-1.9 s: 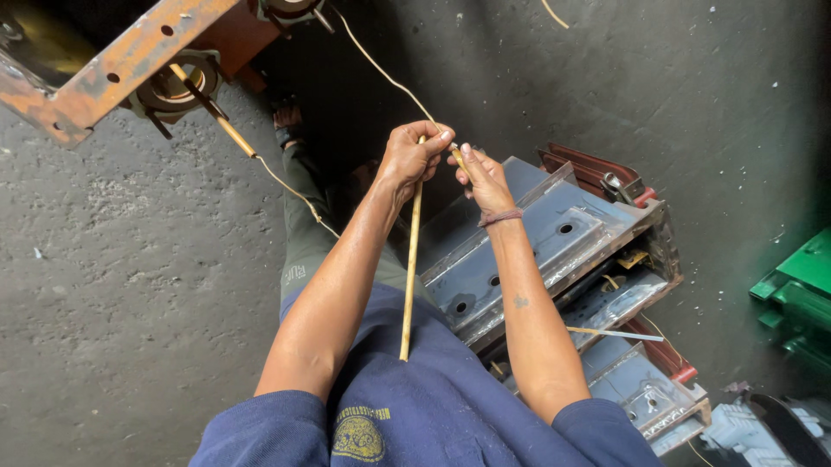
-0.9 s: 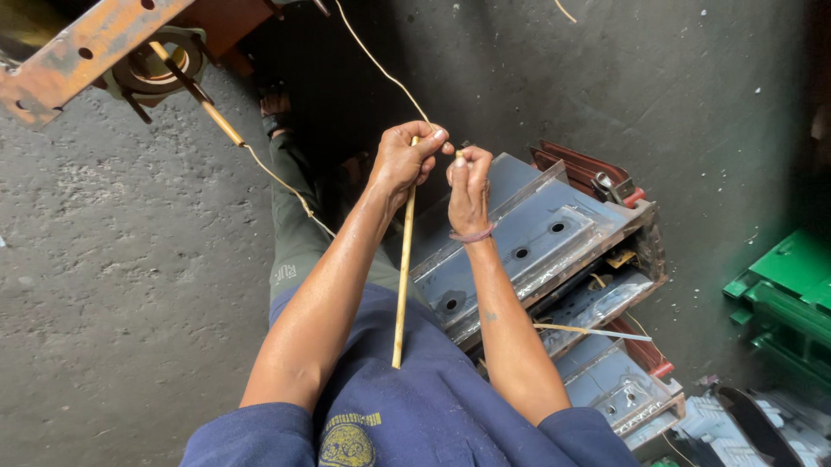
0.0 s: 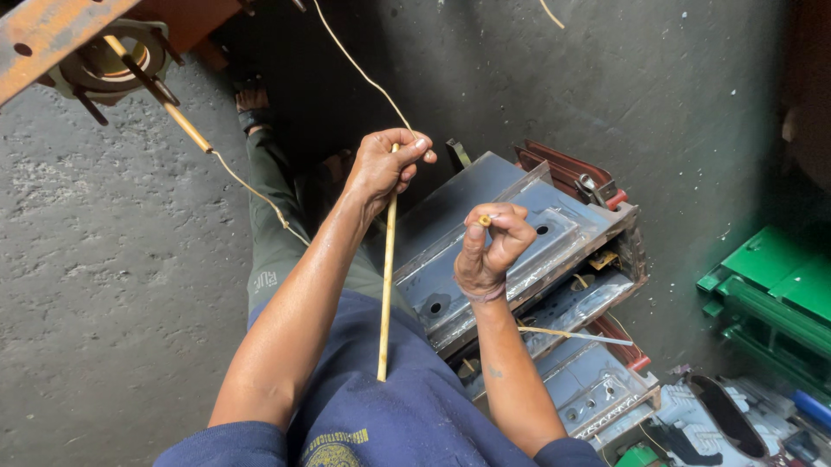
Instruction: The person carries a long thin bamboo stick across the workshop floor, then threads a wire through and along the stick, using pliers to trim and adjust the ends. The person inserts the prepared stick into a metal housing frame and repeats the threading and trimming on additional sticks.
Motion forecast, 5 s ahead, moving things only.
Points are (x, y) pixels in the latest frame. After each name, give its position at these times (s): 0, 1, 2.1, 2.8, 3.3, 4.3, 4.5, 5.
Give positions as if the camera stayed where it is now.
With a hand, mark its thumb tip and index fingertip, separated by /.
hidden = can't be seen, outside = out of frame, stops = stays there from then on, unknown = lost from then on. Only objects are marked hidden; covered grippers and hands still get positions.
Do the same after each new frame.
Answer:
long bamboo stick: (388, 262) (394, 262) (398, 257) (394, 234) (401, 233) (382, 148) (381, 134) (371, 151)
short bamboo tube: (484, 222) (420, 173) (419, 160) (375, 124) (357, 101) outside outside hidden
thin pale wire: (365, 77) (382, 85) (380, 85) (354, 55) (360, 59) (375, 95) (367, 89) (400, 89)
left hand: (426, 141)/(427, 149) (434, 148)/(439, 143) (429, 133)/(427, 145) (405, 108)/(407, 124) (404, 104)/(416, 109) (335, 13)/(343, 19) (328, 4)/(336, 10) (359, 9)/(354, 19)
right hand: (471, 223)/(494, 217) (448, 159)/(437, 172) (440, 152)/(443, 154) (424, 137)/(425, 140) (441, 142)/(426, 162) (405, 160)/(415, 170) (412, 158)/(420, 167) (260, 13)/outside

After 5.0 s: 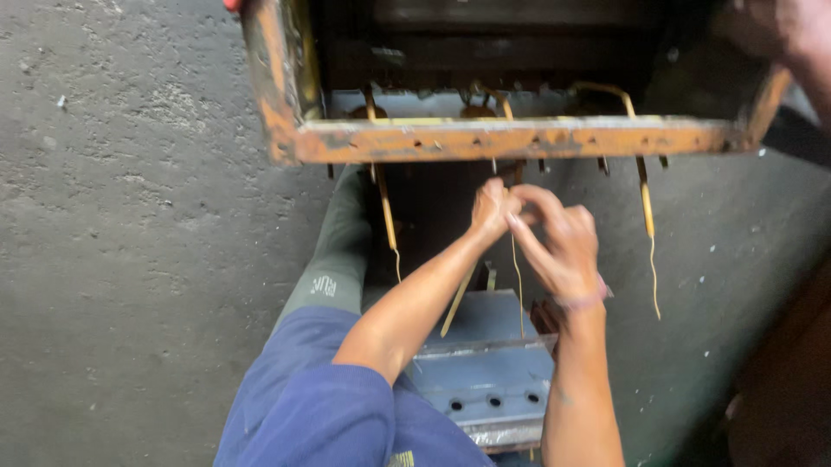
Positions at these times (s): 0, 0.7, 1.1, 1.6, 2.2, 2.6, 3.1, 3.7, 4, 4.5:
long bamboo stick: (466, 279) (455, 288) (448, 293) (446, 279) (435, 286) (375, 291) (249, 386) outside outside outside
red-handled pliers: (234, 4) (234, 4) (234, 4) (234, 4) (234, 4) outside (247, 2) outside outside (388, 452)
thin pale wire: (517, 266) (517, 266) (510, 264) (501, 254) (555, 256) (555, 256) hidden hidden hidden hidden
left hand: (525, 193)/(514, 191) (531, 209)/(523, 221) (511, 214)/(508, 226) (500, 181)/(491, 190) (466, 190)/(482, 199) outside (250, 51)/outside outside outside (385, 439)/(394, 440)
right hand: (507, 220)/(519, 195) (371, 101)/(374, 84) (520, 288)/(503, 307) (505, 294)/(494, 302) (429, 300)/(429, 301) (375, 269)/(372, 272) (224, 378)/(220, 397) outside outside outside

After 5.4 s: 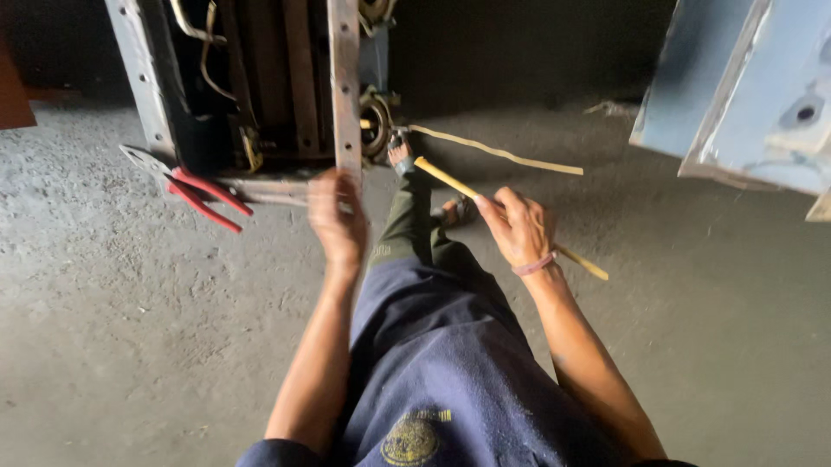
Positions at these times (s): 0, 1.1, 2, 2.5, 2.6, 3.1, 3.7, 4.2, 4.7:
long bamboo stick: (510, 218) (479, 158) (489, 183) (372, 253) (352, 256) (338, 229) (436, 235) (455, 230) (469, 225)
red-handled pliers: (182, 183) (182, 183) (182, 183) (182, 183) (191, 169) (316, 233) (427, 267) (448, 269) (465, 264)
left hand: (346, 183)/(342, 168) (395, 144)/(403, 136) (458, 193)/(460, 183) (356, 271)/(357, 268) (337, 277)/(339, 271) (318, 251)/(325, 249) (408, 249)/(409, 245) (428, 244)/(426, 235) (445, 240)/(442, 233)
right hand: (480, 198)/(497, 208) (439, 150)/(453, 147) (455, 200)/(459, 189) (217, 194)/(222, 139) (233, 185)/(231, 139) (357, 242)/(355, 232) (443, 288)/(446, 288) (452, 289)/(455, 268) (467, 278)/(466, 264)

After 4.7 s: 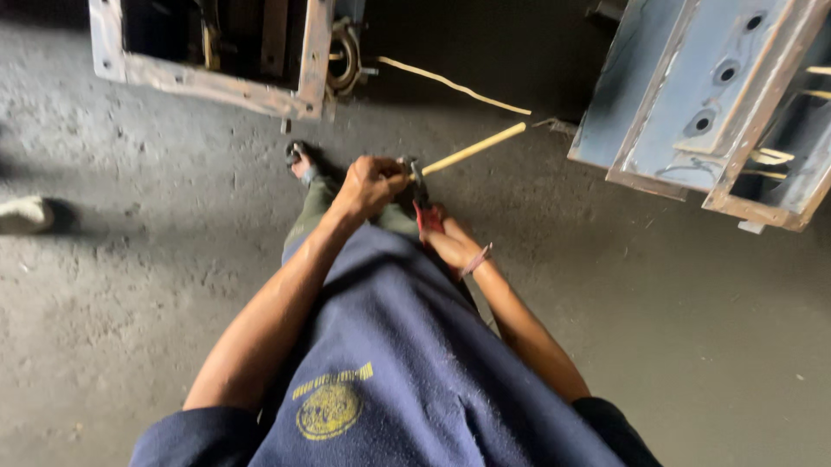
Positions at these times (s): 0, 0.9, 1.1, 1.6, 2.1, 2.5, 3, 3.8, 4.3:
long bamboo stick: (431, 169) (443, 179) (440, 184) (444, 186) (457, 186) (458, 187) (463, 187) (453, 189) (448, 186)
red-handled pliers: (423, 205) (441, 219) (443, 224) (448, 227) (454, 230) (459, 228) (463, 234) (457, 229) (448, 229)
left hand: (406, 178)/(403, 176) (424, 181)/(421, 190) (419, 190)/(423, 195) (426, 194)/(426, 199) (437, 196)/(433, 200) (437, 180)/(441, 195) (439, 196)/(438, 200) (429, 198)/(431, 201) (422, 197)/(422, 201)
right hand: (421, 232)/(421, 221) (438, 233)/(436, 229) (440, 238)/(437, 237) (445, 240)/(440, 239) (453, 248)/(444, 238) (455, 243)/(449, 245) (460, 251)/(446, 238) (453, 243)/(445, 247) (446, 244)/(440, 243)

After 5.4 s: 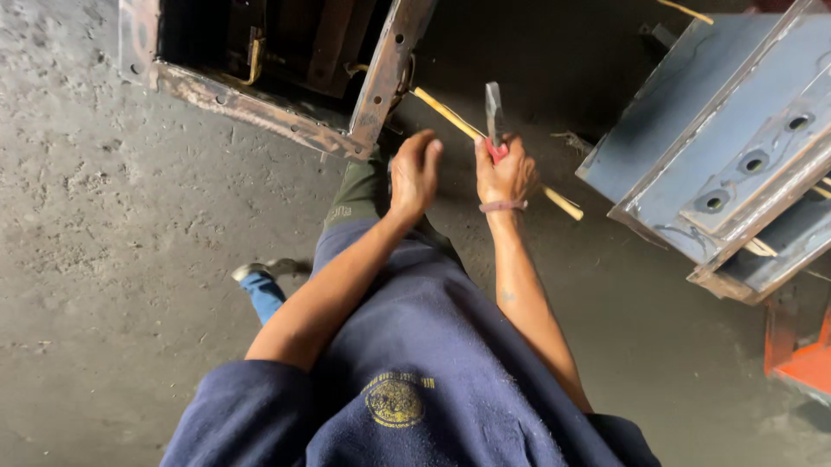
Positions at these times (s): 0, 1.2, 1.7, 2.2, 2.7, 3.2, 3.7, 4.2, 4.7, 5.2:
long bamboo stick: (497, 150) (490, 147) (496, 183) (502, 189) (493, 232) (419, 270) (374, 291) (264, 252) (238, 218) (242, 201)
red-handled pliers: (495, 134) (482, 119) (522, 182) (496, 250) (471, 261) (417, 293) (383, 308) (357, 283) (211, 32) (187, 63)
left hand: (432, 138)/(431, 134) (427, 113)/(436, 117) (473, 176)/(479, 170) (469, 200)/(468, 192) (467, 237)/(462, 237) (406, 278)/(428, 265) (359, 298)/(386, 285) (270, 259)/(275, 222) (254, 236)/(248, 207) (256, 216)/(240, 183)
right hand: (479, 139)/(497, 146) (467, 135)/(485, 141) (497, 183)/(507, 178) (484, 251)/(475, 232) (457, 251)/(458, 243) (402, 305)/(401, 290) (375, 324)/(380, 311) (378, 309)/(377, 284) (235, 62)/(262, 25) (287, 247)/(289, 228)

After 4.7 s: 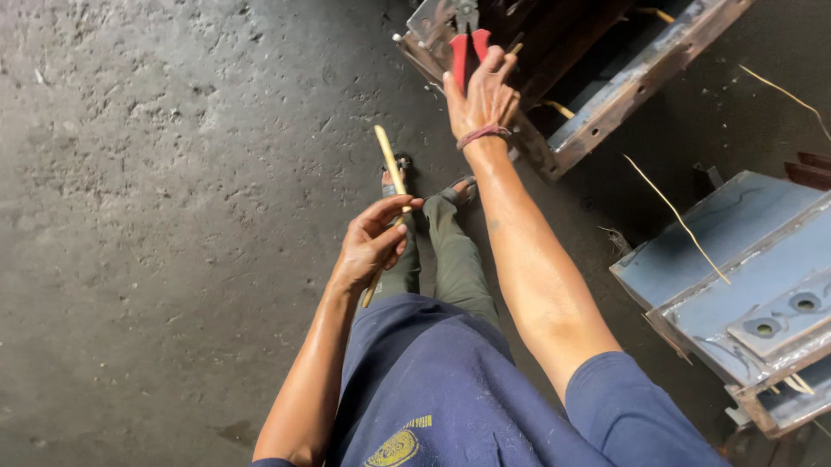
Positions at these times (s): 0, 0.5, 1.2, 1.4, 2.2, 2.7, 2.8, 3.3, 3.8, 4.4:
long bamboo stick: (396, 208) (448, 192) (601, 340) (648, 369) (725, 340) (735, 327) (732, 322) (708, 285) (682, 255) (644, 223)
cut bamboo piece: hidden hidden (586, 295) (640, 372) (643, 321) (638, 303) (639, 304) (634, 294) (636, 275) (622, 254)
red-handled pliers: (467, 39) (477, 54) (477, 54) (477, 54) (477, 54) (477, 54) (477, 54) hidden hidden hidden
thin pale wire: (677, 217) (677, 217) (677, 217) (677, 217) (677, 217) (648, 211) (649, 210) (642, 194) (646, 187) (631, 181)
left hand: (404, 230)/(410, 200) (455, 210)/(454, 175) (604, 314)/(605, 298) (665, 403)/(688, 383) (683, 298)/(679, 295) (673, 261)/(671, 268) (676, 261)/(674, 270) (666, 246)/(665, 248) (654, 220)/(651, 222) (634, 196)/(642, 203)
right hand: (447, 70)/(490, 51) (448, 251)/(451, 234) (582, 324)/(604, 326) (607, 338)/(630, 336) (754, 363)/(773, 363) (712, 305)/(715, 296) (710, 298)/(714, 291) (691, 267)/(693, 262) (679, 239)/(677, 241) (645, 214)/(637, 224)

